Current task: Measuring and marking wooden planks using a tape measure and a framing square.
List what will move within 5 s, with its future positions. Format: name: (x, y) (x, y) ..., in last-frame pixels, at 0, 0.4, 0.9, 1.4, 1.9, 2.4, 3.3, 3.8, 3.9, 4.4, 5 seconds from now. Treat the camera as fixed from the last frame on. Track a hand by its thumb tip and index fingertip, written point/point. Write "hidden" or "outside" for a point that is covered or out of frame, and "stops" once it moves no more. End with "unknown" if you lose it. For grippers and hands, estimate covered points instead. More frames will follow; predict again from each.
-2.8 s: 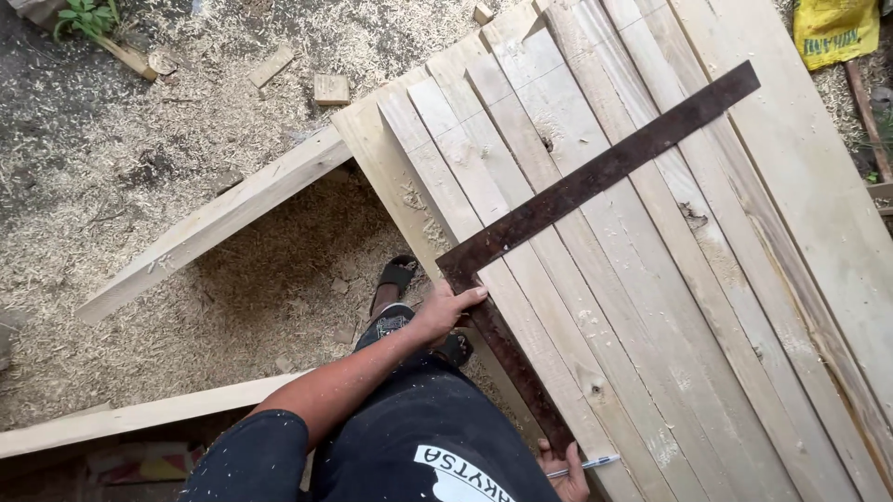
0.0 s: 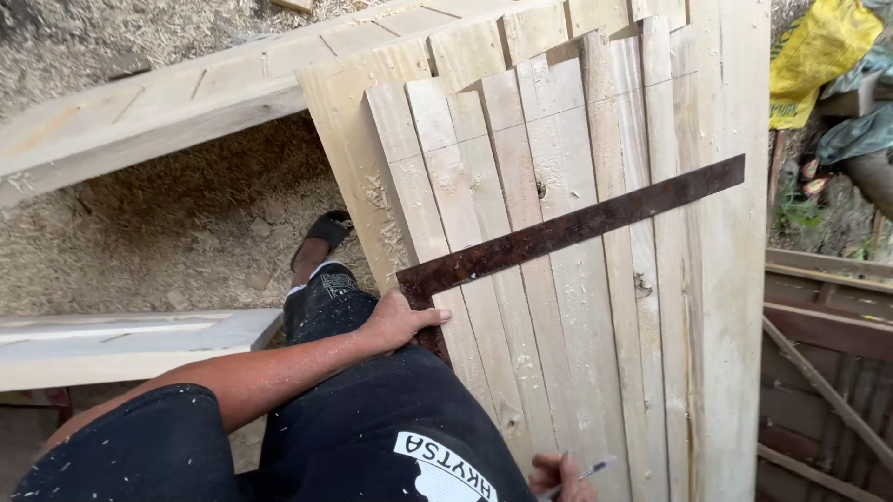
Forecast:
large rusty framing square: (544, 238) (544, 240) (542, 241) (543, 240) (564, 230) (546, 238) (555, 234) (552, 235) (553, 234) (550, 236) (546, 234)
ballpoint pen: (575, 480) (501, 274) (613, 316) (470, 254) (538, 233) (615, 210) (665, 189) (681, 181) (694, 181) (704, 178) (724, 166)
right hand: (572, 456)/(543, 461) (475, 270)/(469, 255) (591, 299)/(582, 289) (434, 261)/(435, 253) (497, 244)/(498, 238) (568, 221)/(566, 214) (619, 196)/(615, 194) (632, 193)/(630, 193) (645, 192)/(641, 191) (661, 183)/(658, 179) (679, 174)/(679, 170)

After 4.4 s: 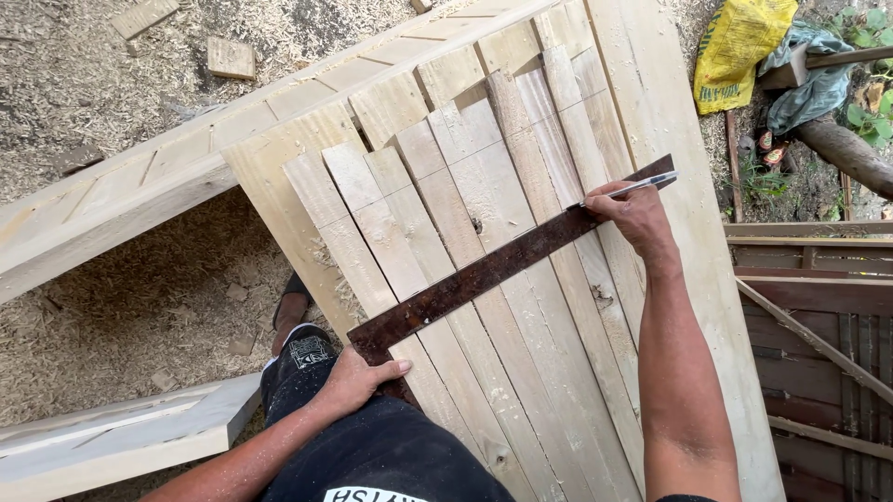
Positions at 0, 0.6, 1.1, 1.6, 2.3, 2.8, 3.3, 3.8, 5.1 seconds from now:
large rusty framing square: (495, 268) (492, 267) (492, 269) (489, 270) (488, 264) (515, 291) (556, 340) (591, 342) (591, 342)
ballpoint pen: (631, 188) (649, 173) (693, 167) (609, 186) (504, 279) (547, 448) outside outside outside
left hand: (408, 365)/(399, 346) (406, 364)/(396, 346) (407, 365)/(398, 347) (408, 363)/(399, 338) (407, 366)/(401, 336) (447, 412)/(440, 371) (503, 448)/(475, 456) (465, 487)/(455, 493) unknown
right hand: (592, 199)/(590, 195) (609, 187)/(609, 183) (653, 167)/(650, 163) (605, 186)/(608, 181) (472, 284)/(473, 284) (535, 458)/(535, 444) outside outside outside

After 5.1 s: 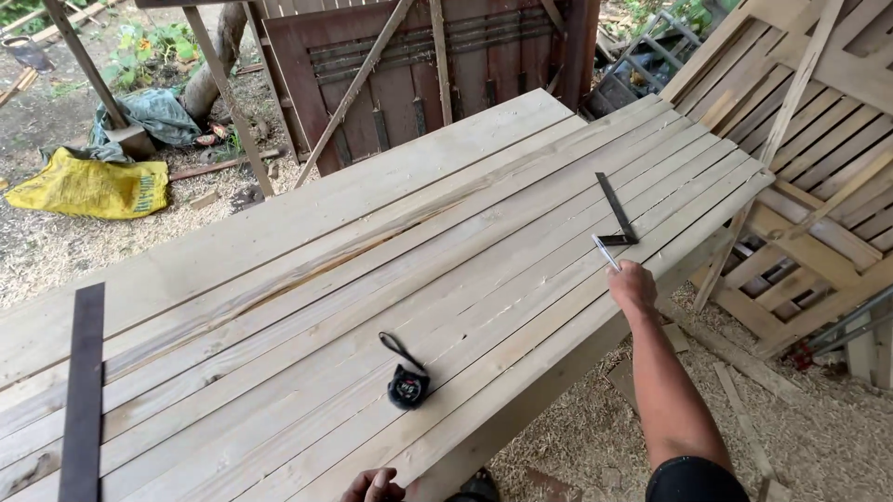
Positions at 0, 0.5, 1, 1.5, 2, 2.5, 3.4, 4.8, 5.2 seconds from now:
ballpoint pen: (607, 255) (586, 237) (570, 265) outside outside outside outside outside outside
small black try square: (617, 212) (620, 217) (553, 305) outside outside outside outside outside outside
right hand: (606, 270)/(614, 275) (594, 249)/(597, 234) (565, 281)/(566, 271) outside outside outside outside outside outside

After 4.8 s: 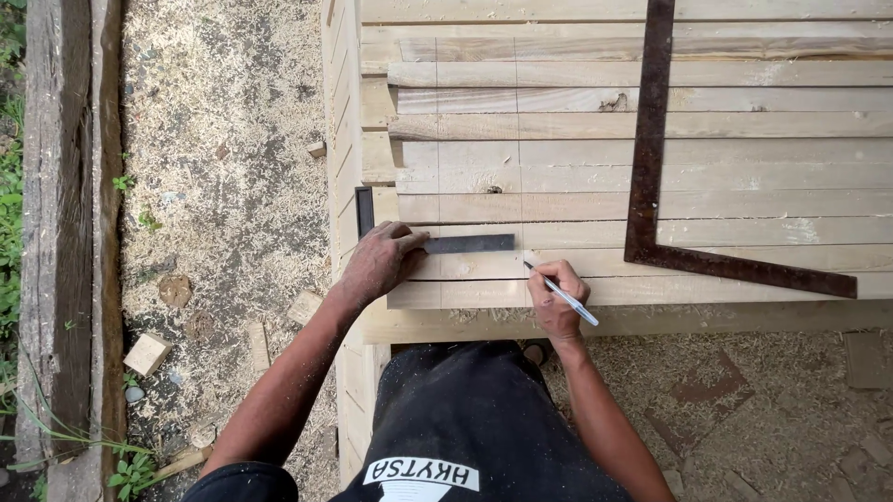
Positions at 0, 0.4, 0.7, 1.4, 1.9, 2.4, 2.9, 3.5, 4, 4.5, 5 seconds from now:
large rusty framing square: (650, 132) (650, 132) (650, 132) (650, 132) (650, 132) (650, 132) (658, 114) (625, 147) (517, 195) (492, 180) (502, 170)
ballpoint pen: (562, 294) (542, 312) (521, 306) (475, 291) (540, 285) (608, 282) (823, 221) (734, 318) (683, 329) (673, 314) (707, 316)
small black try square: (444, 245) (376, 257) (376, 256) (381, 256) (344, 191) (565, 205) (782, 159) (789, 158) stops
left hand: (421, 254)/(426, 237) (356, 266)/(357, 249) (358, 266)/(358, 248) (359, 265)/(362, 249) (310, 231)/(314, 216) (547, 233)/(558, 223) (694, 282)/(679, 237) (623, 319)/(643, 282) (547, 340)/(518, 344) (544, 303)/(536, 300) (552, 301)/(524, 292)
right hand: (535, 273)/(540, 274) (515, 286)/(519, 284) (492, 281)/(496, 279) (455, 268)/(461, 264) (519, 262)/(507, 271) (585, 305)/(574, 292) (797, 242)/(819, 217) (749, 326)/(738, 296) (696, 337)/(680, 309) (670, 331)/(676, 303) (684, 329)/(711, 304)

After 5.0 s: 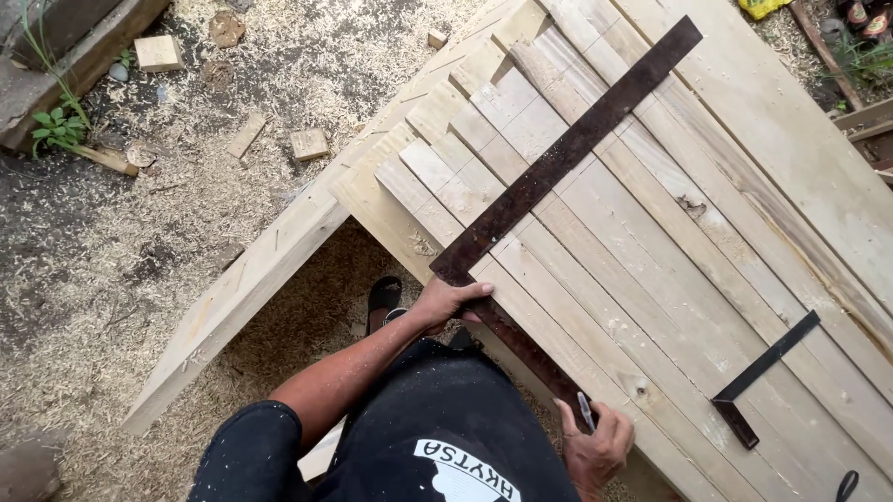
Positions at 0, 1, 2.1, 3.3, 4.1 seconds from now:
large rusty framing square: (548, 170) (550, 169) (535, 184) (538, 171) (554, 147)
ballpoint pen: (586, 411) (627, 447) (635, 453) (618, 443) (609, 444)
left hand: (489, 288)/(475, 267) (488, 286)/(477, 272) (482, 279)/(473, 269) (484, 290)/(475, 286) (485, 287)/(477, 288)
right hand: (561, 405)/(598, 405) (616, 411)/(601, 418) (616, 407)/(603, 408) (613, 416)/(597, 422) (597, 411)/(586, 412)

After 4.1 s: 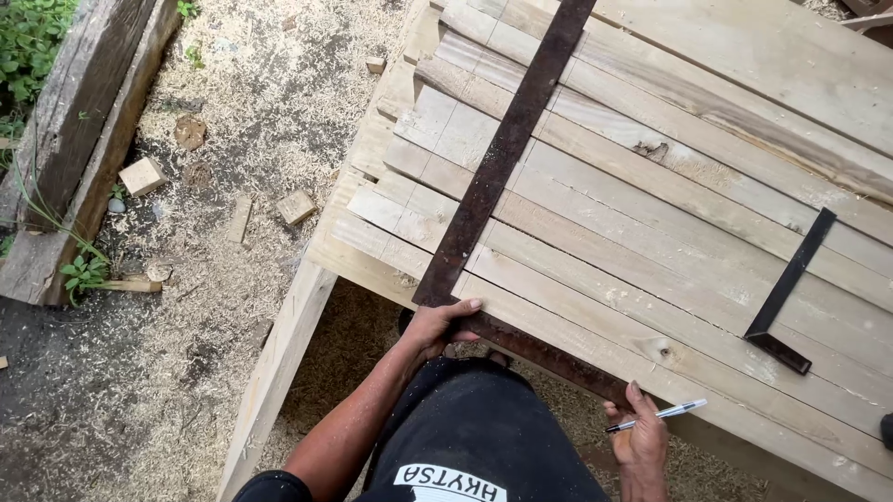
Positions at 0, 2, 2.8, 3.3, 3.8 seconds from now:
large rusty framing square: (512, 137) (556, 197) (535, 189) (535, 180) (542, 185)
ballpoint pen: (657, 416) (713, 430) (700, 406) stops
left hand: (476, 302)/(474, 303) (491, 328)/(495, 333) (481, 314)/(494, 330) stops
right hand: (635, 385)/(625, 388) (684, 419)/(655, 405) (674, 379)/(662, 413) (674, 384)/(659, 416) (682, 383)/(651, 408)

